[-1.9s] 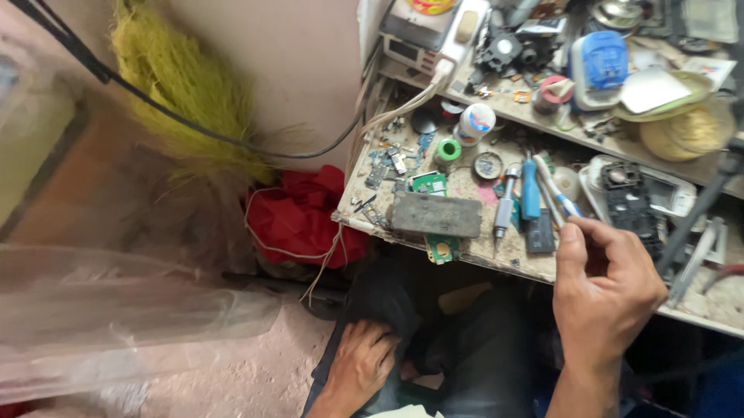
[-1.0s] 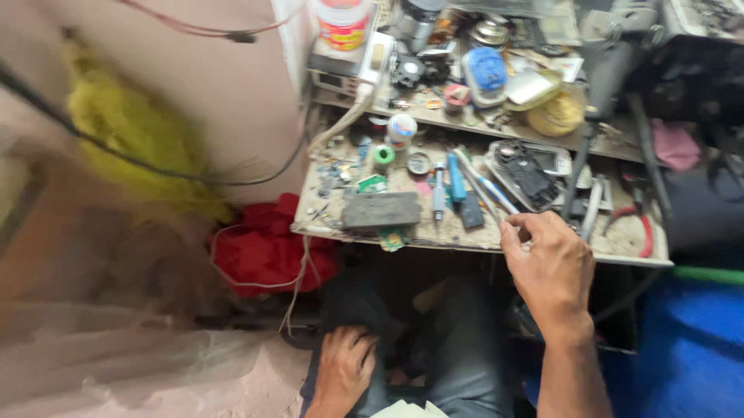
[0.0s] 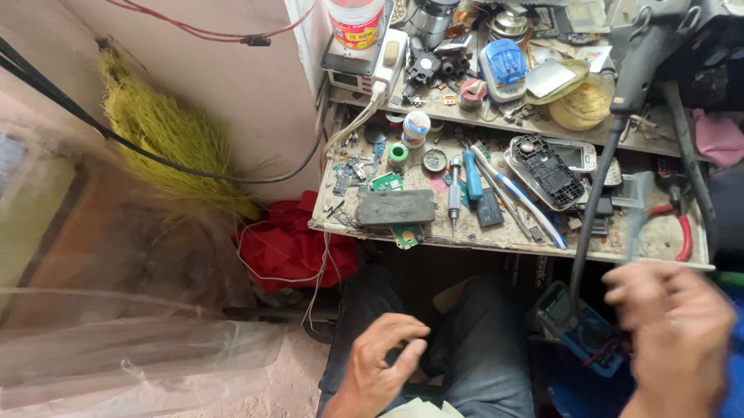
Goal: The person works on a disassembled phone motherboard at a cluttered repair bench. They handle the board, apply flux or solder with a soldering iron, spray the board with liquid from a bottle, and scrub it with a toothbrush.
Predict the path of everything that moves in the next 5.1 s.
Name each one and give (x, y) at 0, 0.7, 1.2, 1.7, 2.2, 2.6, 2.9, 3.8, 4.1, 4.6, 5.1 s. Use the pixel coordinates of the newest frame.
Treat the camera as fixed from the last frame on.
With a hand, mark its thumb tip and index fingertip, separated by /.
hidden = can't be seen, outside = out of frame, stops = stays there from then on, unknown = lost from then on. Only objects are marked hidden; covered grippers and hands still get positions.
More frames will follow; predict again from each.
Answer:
silver metal tweezers: (636, 236) hidden hidden (378, 353) (382, 357) (367, 357) (340, 342) (341, 260) (389, 215) (386, 208) (385, 218)
black hot air gun: (646, 49) (646, 49) (646, 49) (646, 49) (646, 49) (662, 29) (682, 34) (423, 293) (421, 280) (413, 277) (411, 277)
left hand: (421, 346)/(423, 329) (434, 347)/(439, 346) (413, 362)/(415, 359) (401, 369)/(401, 367) (397, 370)/(394, 367) (379, 367)/(375, 365) (348, 347)/(354, 347) (363, 271)/(362, 253) (406, 229)/(404, 217) (402, 225)/(399, 211) (400, 232)/(395, 217)
right hand: (623, 272)/(614, 279) outside (704, 116)/(734, 123) (710, 118)/(727, 110) (715, 118)/(734, 108) (631, 93)/(675, 83) (661, 71)/(708, 44) (390, 287)/(400, 290) (391, 277)/(403, 260) (386, 277)/(397, 263) (386, 279)/(397, 268)

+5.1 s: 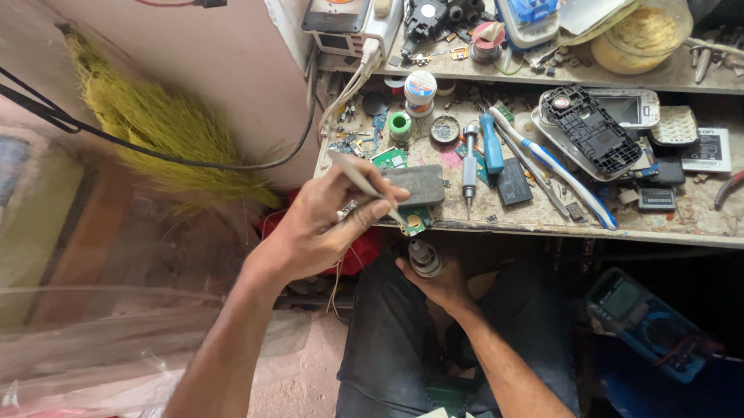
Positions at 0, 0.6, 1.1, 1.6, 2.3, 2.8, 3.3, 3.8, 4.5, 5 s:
silver metal tweezers: (367, 188) (339, 308) (297, 285) (359, 295) (308, 287) (323, 214) (362, 187) (361, 191) stops
black hot air gun: (424, 259) (434, 287) (448, 282) (460, 281) (452, 275) (432, 264) (425, 258) stops
left hand: (384, 204)/(378, 186) (353, 320)/(350, 303) (319, 295)/(301, 280) (366, 308)/(359, 292) (326, 292)/(303, 275) (336, 220)/(319, 201) (374, 194)/(362, 180) (377, 200)/(360, 181) (380, 201)/(368, 181) (381, 204)/(368, 186)
right hand: (396, 261)/(409, 249) (391, 319)/(386, 305) (417, 294)/(417, 286) (414, 306)/(409, 290) (417, 295)/(418, 291) (403, 271)/(416, 264) (398, 259)/(412, 246) (396, 258)/(409, 246) stops

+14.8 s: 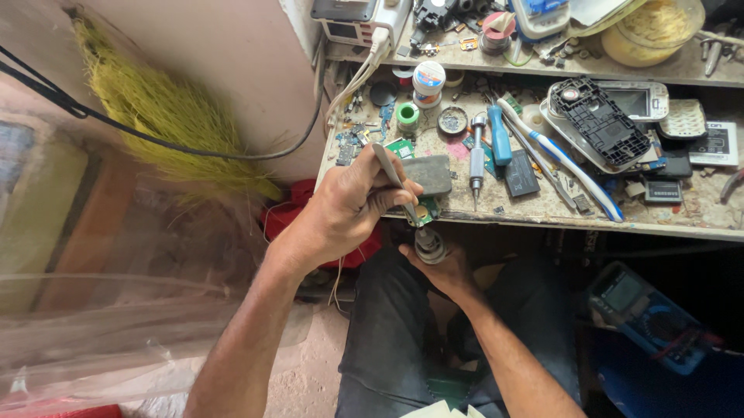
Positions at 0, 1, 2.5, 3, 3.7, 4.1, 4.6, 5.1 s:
black hot air gun: (429, 246) (741, 274) outside outside stops
right hand: (400, 246)/(413, 234) (675, 229)/(684, 241) outside outside unknown

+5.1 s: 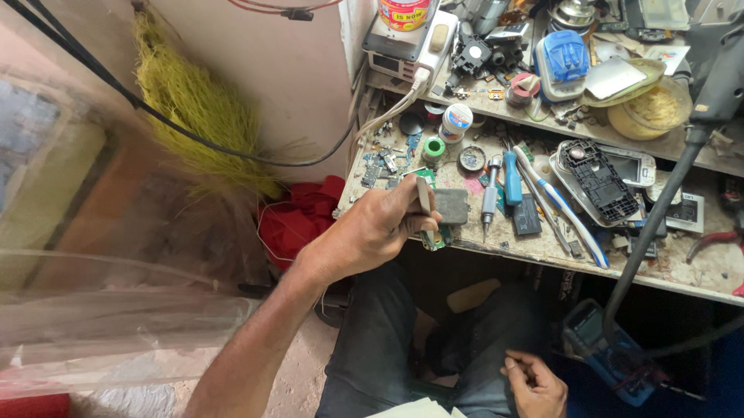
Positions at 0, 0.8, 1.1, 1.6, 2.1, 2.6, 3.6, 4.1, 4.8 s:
silver metal tweezers: (427, 209) (426, 208) (425, 208) (426, 209) (426, 209) (426, 209) (330, 306) (354, 189) hidden
gray rectangular block: (435, 206) (435, 206) (435, 206) (435, 206) (435, 206) (435, 206) (424, 211) (526, 191) (544, 217)
left hand: (430, 220)/(425, 204) (432, 221)/(426, 200) (432, 220)/(425, 203) (432, 219)/(427, 201) (431, 219)/(426, 199) (431, 220)/(426, 201) (341, 318)/(340, 300) (349, 215)/(344, 198) (416, 205)/(433, 192)
right hand: (505, 352)/(507, 343) (505, 352)/(506, 343) (504, 353)/(505, 344) (505, 354)/(506, 345) (505, 357)/(507, 346) (505, 357)/(506, 347) (440, 255)/(441, 225) (504, 212)/(530, 187) (538, 234)/(566, 229)

